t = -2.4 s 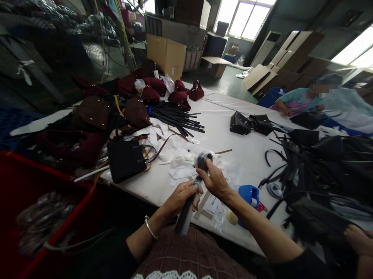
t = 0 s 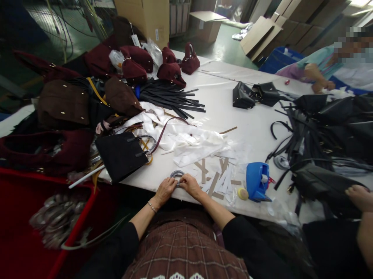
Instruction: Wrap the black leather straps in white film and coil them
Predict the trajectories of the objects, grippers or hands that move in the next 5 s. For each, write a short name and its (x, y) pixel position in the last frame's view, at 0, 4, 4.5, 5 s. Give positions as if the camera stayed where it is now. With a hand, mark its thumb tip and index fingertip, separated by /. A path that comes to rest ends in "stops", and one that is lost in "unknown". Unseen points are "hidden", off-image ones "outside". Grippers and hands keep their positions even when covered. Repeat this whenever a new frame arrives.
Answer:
film-wrapped black strap coil: (177, 177) hidden hidden (187, 168)
left hand: (175, 185)/(177, 184) (129, 145)/(143, 144) unknown

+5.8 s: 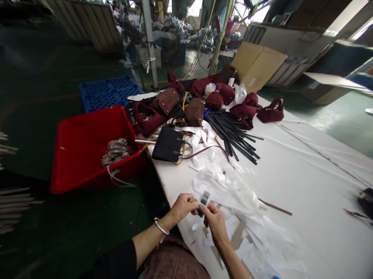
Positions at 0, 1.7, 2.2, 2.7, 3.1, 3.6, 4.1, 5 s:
film-wrapped black strap coil: (204, 201) hidden hidden (248, 192) (265, 182) (348, 275) outside outside
black rectangular handbag: (168, 144) (169, 152) (200, 114) (229, 79) stops
left hand: (199, 204)/(197, 207) (163, 152)/(161, 150) unknown

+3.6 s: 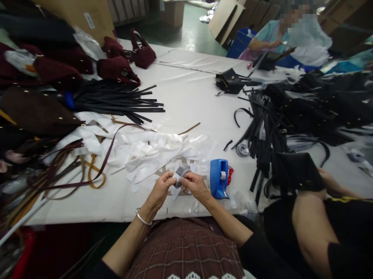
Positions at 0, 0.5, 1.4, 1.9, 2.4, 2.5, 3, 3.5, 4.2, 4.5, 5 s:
film-wrapped black strap coil: (182, 173) (226, 177) (260, 209) (279, 251) (227, 245) (223, 240) (227, 229) (226, 206) (229, 202) (283, 137) (283, 137)
left hand: (177, 178)/(177, 177) (191, 176)/(189, 177) (204, 185)/(202, 184) (209, 197)/(203, 194) (197, 197)/(193, 195) (197, 197)/(192, 195) (200, 195)/(186, 182) (198, 192)/(185, 180) (196, 194)/(196, 182) (171, 193)/(165, 182) (180, 184)/(174, 175)
right hand: (178, 178)/(179, 183) (231, 191)/(229, 190) (230, 209)/(228, 213) (209, 197)/(208, 200) (195, 192)/(194, 192) (193, 191)/(194, 191) (198, 188)/(193, 177) (197, 184)/(194, 170) (204, 178)/(206, 176) (248, 144)/(250, 144) (229, 169)/(228, 166)

